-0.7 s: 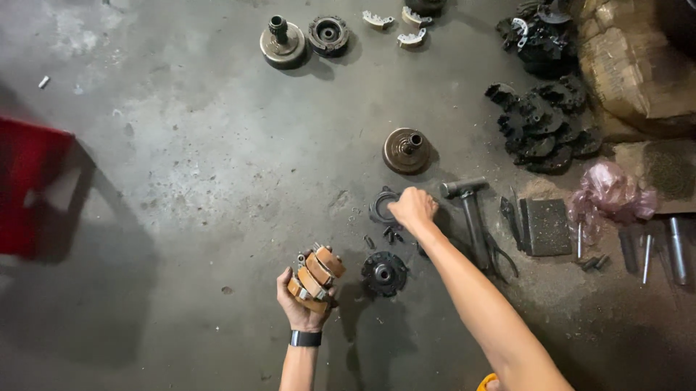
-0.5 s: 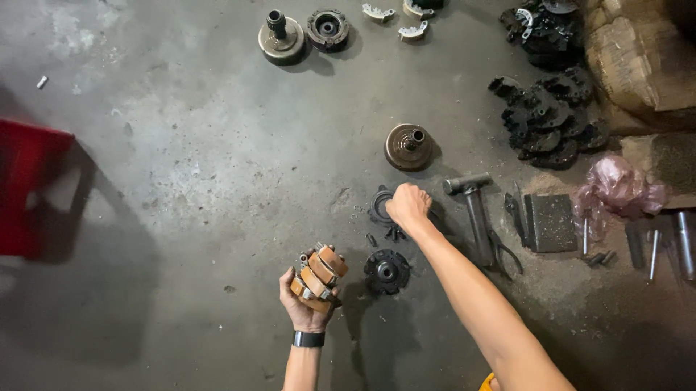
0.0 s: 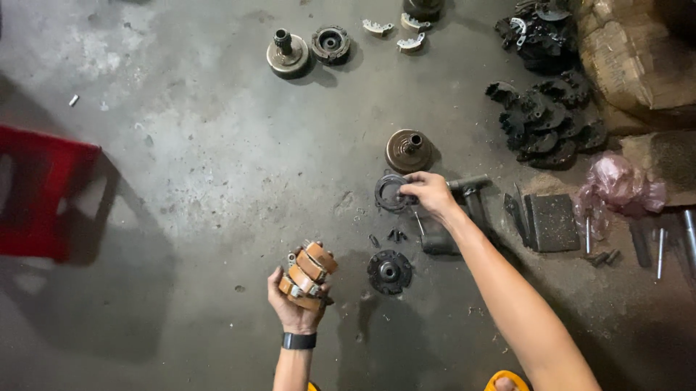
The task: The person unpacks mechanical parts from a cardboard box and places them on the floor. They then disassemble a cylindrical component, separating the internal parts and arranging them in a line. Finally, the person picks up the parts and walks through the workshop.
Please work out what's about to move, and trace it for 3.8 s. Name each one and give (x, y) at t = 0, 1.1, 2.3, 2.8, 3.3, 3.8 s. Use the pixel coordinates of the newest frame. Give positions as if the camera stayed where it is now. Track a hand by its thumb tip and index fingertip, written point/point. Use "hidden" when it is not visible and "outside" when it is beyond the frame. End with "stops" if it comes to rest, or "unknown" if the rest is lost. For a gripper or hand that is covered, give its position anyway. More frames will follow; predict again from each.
stack of brown-lined clutch shoes: (308, 275) hidden hidden outside outside outside
dark metal ring plate: (394, 193) hidden hidden outside outside outside

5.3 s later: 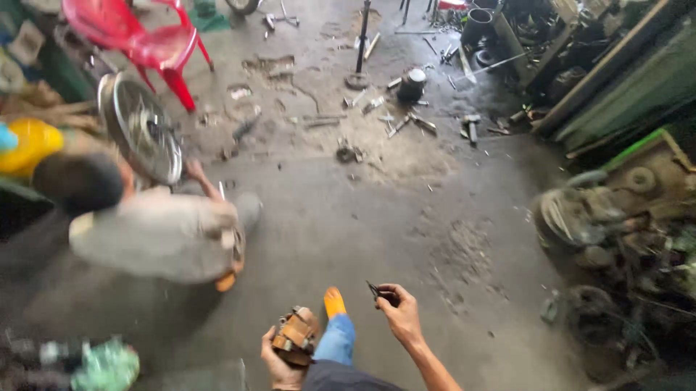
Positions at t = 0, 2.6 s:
stack of brown-lined clutch shoes: (295, 336) outside
dark metal ring plate: (382, 294) outside
left hand: (272, 332)/(289, 320) outside
right hand: (380, 299)/(379, 289) outside

